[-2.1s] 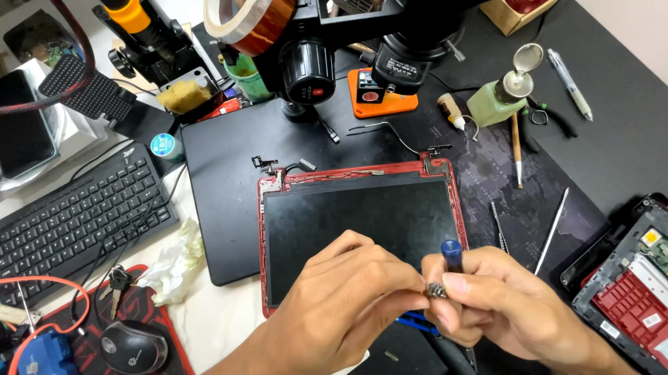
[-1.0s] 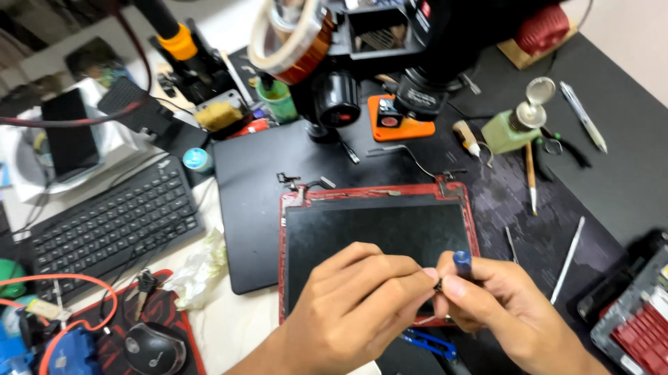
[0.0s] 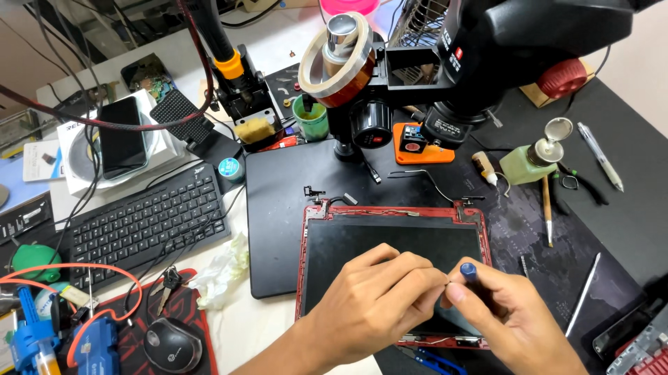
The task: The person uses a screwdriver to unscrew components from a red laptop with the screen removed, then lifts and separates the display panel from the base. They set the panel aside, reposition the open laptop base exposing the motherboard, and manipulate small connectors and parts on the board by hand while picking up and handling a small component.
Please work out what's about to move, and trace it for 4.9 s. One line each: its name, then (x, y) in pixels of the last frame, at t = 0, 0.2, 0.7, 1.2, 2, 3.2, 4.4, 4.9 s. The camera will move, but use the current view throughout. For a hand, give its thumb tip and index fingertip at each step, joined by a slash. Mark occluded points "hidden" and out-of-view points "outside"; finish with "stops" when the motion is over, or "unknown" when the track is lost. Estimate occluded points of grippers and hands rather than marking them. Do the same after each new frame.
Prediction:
black precision screwdriver with blue cap: (473, 280) (476, 283) (448, 264) (529, 247) (419, 258) (272, 210) (537, 249) (521, 244)
left hand: (436, 291)/(439, 281) (429, 289)/(428, 274) (413, 246)/(411, 253) (398, 237)/(408, 233) (323, 263)/(335, 264) (219, 225)/(226, 216) (411, 271)/(411, 267) (353, 264)/(349, 246)
right hand: (456, 291)/(452, 296) (446, 292)/(453, 293) (426, 271)/(445, 260) (543, 251)/(571, 237) (432, 263)/(450, 251) (282, 209)/(287, 193) (567, 248)/(588, 234) (532, 242)/(571, 200)

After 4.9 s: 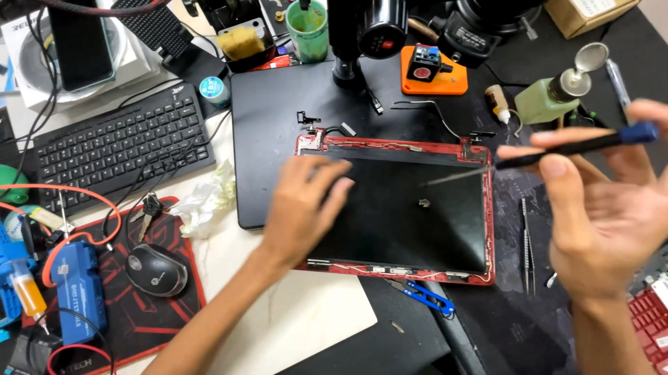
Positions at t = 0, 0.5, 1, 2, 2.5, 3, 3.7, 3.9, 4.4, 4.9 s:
black precision screwdriver with blue cap: (543, 156) (293, 80) (275, 87) (279, 89) (280, 89) (282, 119) (245, 129) (240, 121) (310, 140) (404, 286)
red laptop lid with display panel: (395, 208) (388, 210) (386, 209) (384, 211) (383, 212) (380, 212) (378, 212) (376, 212) (371, 213) (384, 209)
left hand: (347, 185)/(344, 165) (270, 177)/(283, 148) (271, 178)/(282, 150) (262, 178)/(278, 150) (262, 174)/(276, 155) (268, 170)/(276, 159) (281, 171)/(278, 163) (281, 172)/(278, 163) (270, 173)/(271, 161) (263, 240)/(258, 242)
right hand: (557, 153)/(616, 100) (299, 78)/(315, 34) (285, 85)/(291, 36) (278, 92)/(296, 52) (279, 97)/(300, 58) (285, 118)/(306, 82) (253, 121)/(262, 95) (246, 117)/(248, 85) (306, 139)/(314, 106) (349, 293)/(332, 260)

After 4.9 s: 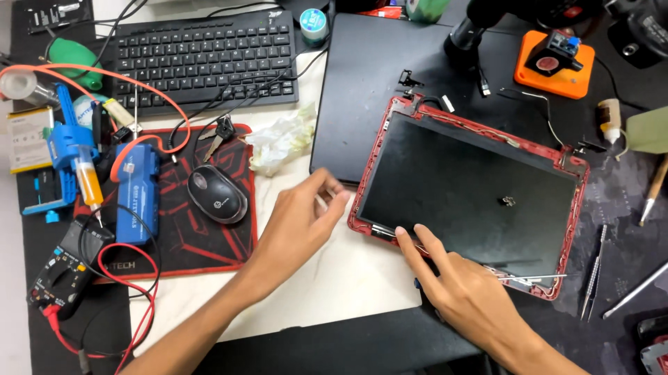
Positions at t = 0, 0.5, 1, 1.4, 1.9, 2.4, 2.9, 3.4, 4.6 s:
black precision screwdriver with blue cap: (482, 277) (486, 276) (498, 268) (489, 260) (496, 39) (447, 20) (439, 16) outside (426, 12)
red laptop lid with display panel: (470, 195) (471, 192) (471, 188) (471, 180) (463, 175) (464, 175) (467, 173) (462, 180) (463, 181)
left hand: (349, 193)/(339, 194) (354, 215)/(359, 223) (363, 213)/(357, 223) (355, 198)/(337, 220) (377, 84)/(381, 75) (380, 85)/(386, 77) (384, 84)/(385, 77) (390, 87)/(386, 79) (375, 82)/(383, 74)
right hand: (414, 268)/(408, 232) (438, 270)/(407, 235) (448, 271)/(409, 229) (432, 262)/(429, 226) (505, 25)/outside (462, 12)/outside (437, 14)/outside outside (428, 2)/outside

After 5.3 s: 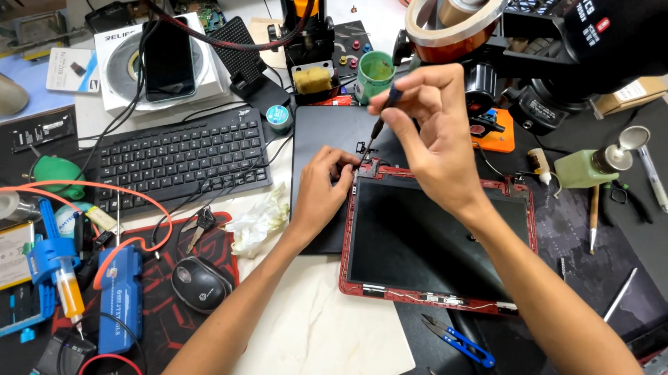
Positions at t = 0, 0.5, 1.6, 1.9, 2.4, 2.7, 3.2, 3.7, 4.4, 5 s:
black precision screwdriver with blue cap: (380, 123) (397, 120) (402, 117) (407, 115) (400, 124) (398, 121) (399, 122) (396, 128) (397, 128) (393, 137)
left hand: (349, 166)/(355, 161) (350, 166)/(357, 161) (364, 171)/(363, 163) (363, 171)/(362, 163) (364, 172)/(360, 165) (371, 179)/(365, 156) (364, 176)/(362, 161) (364, 176)/(364, 164) (365, 173)/(371, 162) (365, 177)/(370, 166)
right hand: (383, 115)/(405, 87) (406, 108)/(436, 80) (411, 110)/(444, 85) (420, 106)/(451, 79) (403, 115)/(439, 83) (406, 115)/(427, 83) (410, 113)/(429, 81) (391, 120)/(418, 95) (401, 115)/(420, 98) (396, 124)/(412, 107)

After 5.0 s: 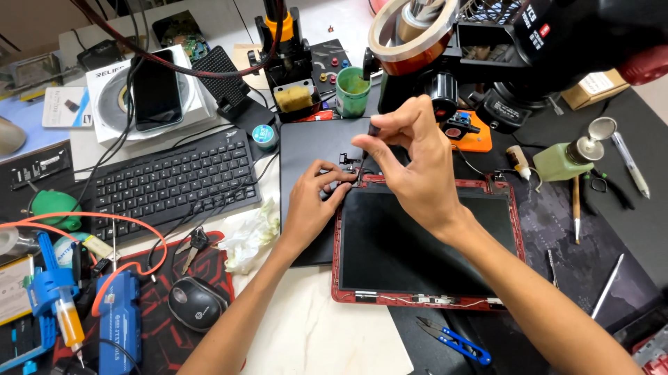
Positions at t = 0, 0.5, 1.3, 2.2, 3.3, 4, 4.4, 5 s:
black precision screwdriver with blue cap: (367, 148) (369, 146) (607, 309) (573, 316) stops
black Acer screen bezel: hidden hidden outside outside outside (513, 270) (451, 280) (434, 256)
left hand: (349, 187)/(354, 176) (352, 189)/(356, 178) (479, 254)/(494, 230) (621, 285)/(629, 271) outside (406, 284)/(409, 286) (357, 308)/(337, 252) (343, 281)/(325, 233)
right hand: (367, 136)/(380, 119) (370, 140)/(383, 107) (570, 271)/(578, 241) outside outside (606, 310)/(599, 268) (540, 295)/(552, 249) (512, 264)/(522, 221)

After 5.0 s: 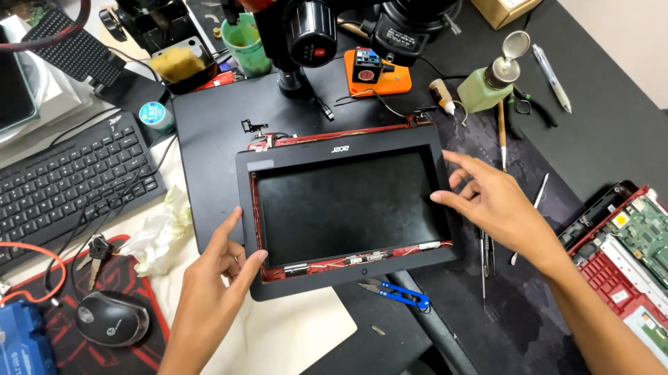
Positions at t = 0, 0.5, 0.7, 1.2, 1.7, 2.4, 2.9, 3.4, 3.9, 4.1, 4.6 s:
black Acer screen bezel: (349, 211) (351, 202) (350, 200) (345, 199) (346, 199) (349, 200) (353, 199) (355, 199) (357, 202) (356, 202) (349, 206)
left hand: (262, 257)/(236, 211) (265, 242)/(241, 198) (266, 240)/(242, 195) (261, 238)/(238, 195) (263, 240)/(239, 195) (265, 247)/(242, 197) (268, 262)/(249, 199) (259, 252)/(252, 205) (277, 265)/(247, 210) (275, 259)/(245, 214) (259, 247)/(235, 211)
right hand: (436, 202)/(444, 156) (434, 192)/(443, 145) (436, 190)/(444, 143) (431, 188)/(436, 142) (432, 185)/(436, 140) (441, 177)/(439, 146) (445, 198)/(448, 154) (456, 228)/(449, 188) (469, 241)/(461, 205) (467, 245)/(459, 207) (460, 249)/(451, 214)

